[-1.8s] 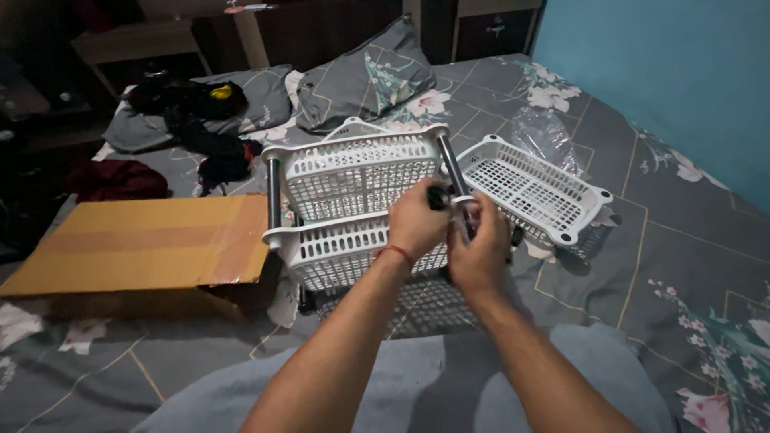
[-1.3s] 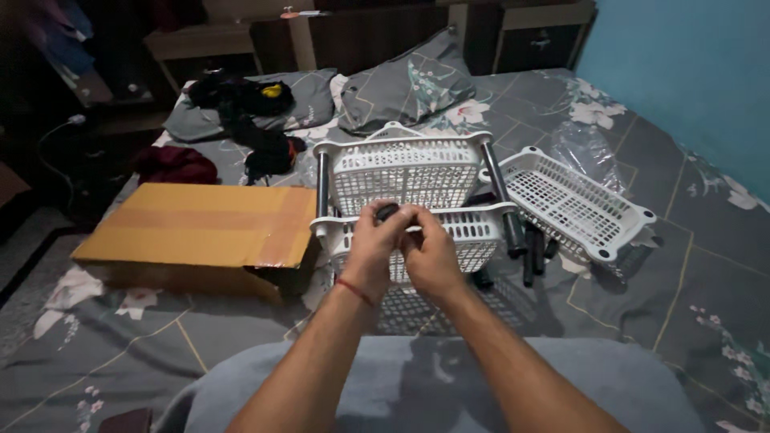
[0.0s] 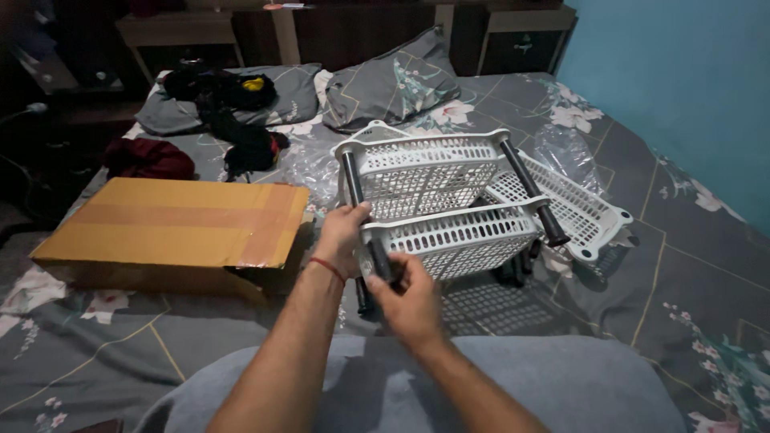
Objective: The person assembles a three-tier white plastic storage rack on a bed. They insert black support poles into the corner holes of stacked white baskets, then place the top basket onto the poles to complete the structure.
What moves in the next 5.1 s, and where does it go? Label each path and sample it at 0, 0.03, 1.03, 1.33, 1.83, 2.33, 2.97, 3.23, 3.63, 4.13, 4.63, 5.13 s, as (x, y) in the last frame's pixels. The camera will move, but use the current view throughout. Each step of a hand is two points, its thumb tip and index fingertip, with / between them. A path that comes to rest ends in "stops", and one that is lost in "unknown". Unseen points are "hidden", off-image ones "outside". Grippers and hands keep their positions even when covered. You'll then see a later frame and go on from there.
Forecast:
left hand: (366, 204)/(373, 210) (366, 203)/(373, 209) (361, 205)/(376, 220) (361, 206)/(377, 220) (364, 210)/(383, 224) (367, 211)/(384, 220) (374, 212)/(393, 224) (361, 207)/(376, 218) (381, 203)/(375, 216) (380, 207)/(383, 218) (371, 195)/(336, 191) (364, 174)/(343, 151)
right hand: (371, 276)/(385, 256) (371, 280)/(384, 260) (368, 297)/(387, 271) (370, 294)/(390, 271) (372, 291)/(396, 270) (378, 279)/(397, 268) (385, 270)/(398, 269) (405, 264)/(433, 242) (429, 280)/(414, 215) (423, 271)/(414, 236) (419, 276)/(411, 229) (414, 278)/(408, 232)

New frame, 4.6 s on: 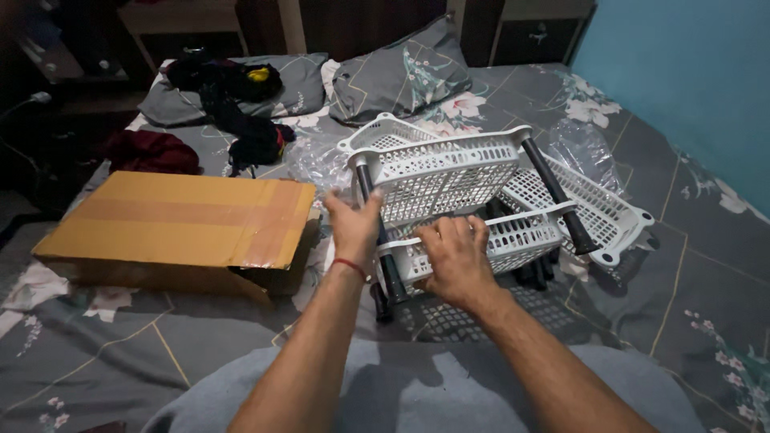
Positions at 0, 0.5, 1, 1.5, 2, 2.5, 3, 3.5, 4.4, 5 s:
left hand: (376, 195)/(339, 190) (368, 173)/(347, 148) (369, 177)/(358, 157) (384, 181)/(366, 161) (376, 169)/(368, 168) (365, 163)/(360, 163) (363, 155)/(365, 157) (364, 161)/(373, 166) (359, 160)/(369, 168) (361, 169)/(374, 172)
right hand: (426, 281)/(418, 233) (420, 283)/(415, 235) (420, 284)/(414, 233) (417, 285)/(412, 231) (411, 283)/(413, 239) (406, 289)/(411, 231) (358, 215)/(370, 209) (356, 204)/(375, 209) (352, 205)/(365, 226) (349, 203)/(365, 234)

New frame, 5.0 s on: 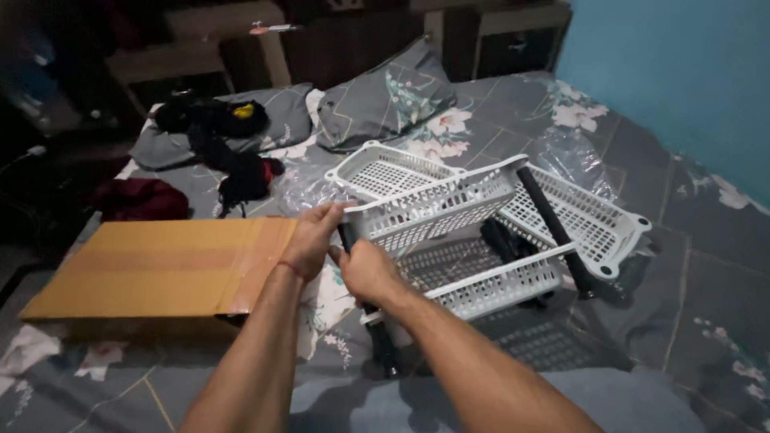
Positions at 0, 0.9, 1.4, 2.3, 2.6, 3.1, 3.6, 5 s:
white plastic basket rack: (451, 250) (442, 245) (442, 224) (430, 241) (428, 245) (427, 245) (429, 245) (426, 251)
black support pole: hidden hidden hidden hidden hidden (535, 280) (569, 254) (546, 221)
left hand: (341, 207)/(355, 208) (366, 239)/(370, 248) (345, 235)/(337, 235) (347, 292)/(340, 290) (340, 301)/(324, 285) (372, 258)/(377, 235) (448, 253)/(434, 256) (510, 278)/(538, 248)
right hand: (328, 246)/(350, 276) (481, 201)/(518, 175) (531, 201)/(541, 197) (525, 250)/(514, 250) (542, 268)/(553, 260) (530, 287)/(543, 278) (583, 250)/(588, 249) (559, 194)/(545, 188)

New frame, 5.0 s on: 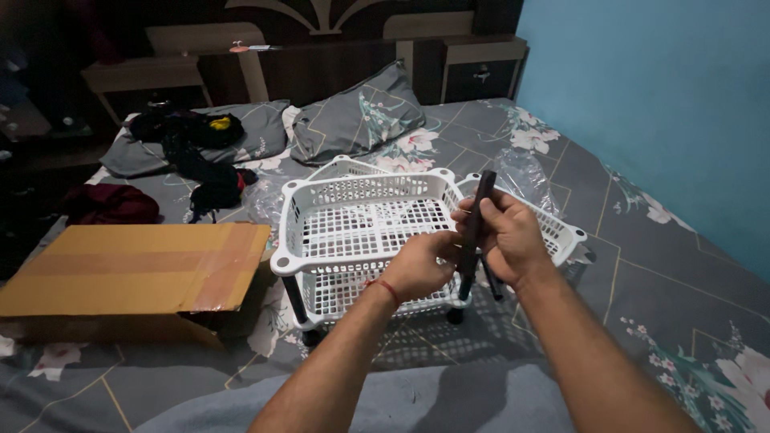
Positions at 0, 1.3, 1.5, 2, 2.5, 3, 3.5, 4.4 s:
black support pole: (476, 223) (499, 203) (499, 205) (493, 202) (491, 204) (494, 210) stops
left hand: (446, 270)/(470, 245) (468, 253)/(459, 251) (465, 251)/(458, 252) (462, 247)/(458, 254) (456, 250)/(454, 259) (460, 252)/(457, 259) (459, 251)/(456, 260) (456, 249)/(454, 254)
right hand: (485, 199)/(476, 194) (480, 204)/(500, 205) (482, 207)/(501, 207) (468, 205)/(475, 206) (480, 181)/(486, 206) (474, 186)/(483, 208) (474, 193)/(490, 221) (490, 285)/(497, 282)

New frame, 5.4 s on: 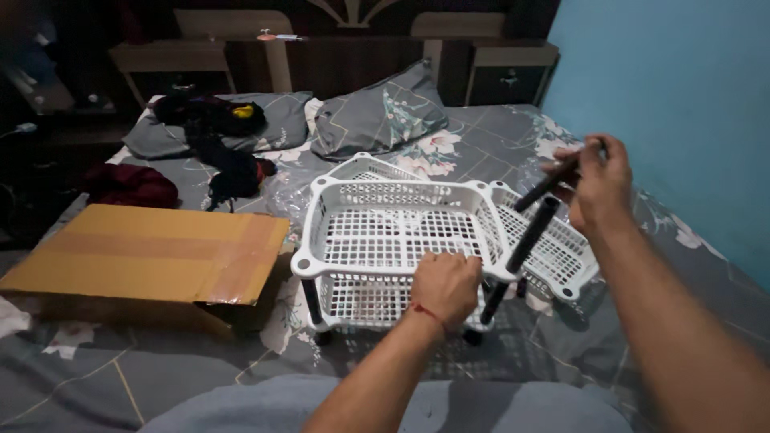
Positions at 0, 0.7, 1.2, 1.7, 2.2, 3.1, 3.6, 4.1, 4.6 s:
white plastic basket rack: (403, 255) (399, 249) (398, 244) (392, 245) (396, 244) (385, 262) stops
black support pole: (556, 177) (499, 151) (489, 152) stops
left hand: (470, 276)/(469, 276) (474, 277)/(467, 279) (478, 277)/(465, 277) (487, 283)/(458, 281) (480, 277)/(460, 279) (446, 198)/(446, 197) stops
right hand: (591, 143)/(587, 143) (509, 125)/(513, 122) (487, 125)/(486, 131) (478, 133)/(473, 149) (475, 141)/(475, 160) (478, 141)/(477, 167) (467, 145)/(471, 158) (473, 145)/(483, 168) (471, 144)/(479, 159)

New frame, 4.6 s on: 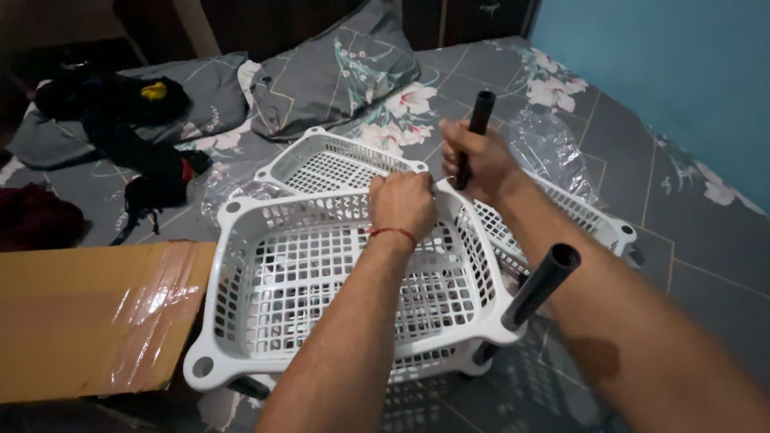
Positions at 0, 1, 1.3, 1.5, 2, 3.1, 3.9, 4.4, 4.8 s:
white plastic basket rack: (349, 289) (353, 293) (355, 290) (351, 289) (352, 285) (369, 292) (384, 283) (387, 285) (382, 292)
black support pole: hidden hidden hidden hidden hidden (286, 254) (210, 314) (234, 348) (245, 357)
left hand: (424, 192)/(428, 194) (428, 195)/(431, 198) (428, 196)/(431, 194) (427, 198)/(431, 195) (428, 193)/(433, 190) (252, 259)/(249, 265) (253, 258)/(263, 251) (261, 260)/(271, 255) (256, 263)/(269, 258)
right hand: (447, 122)/(461, 141) (491, 115)/(468, 138) (515, 222)/(510, 237) (513, 278)/(515, 282) (519, 265)/(532, 257) (288, 186)/(299, 190) (183, 321)/(199, 290) (240, 375)/(246, 329) (277, 359)/(257, 344)

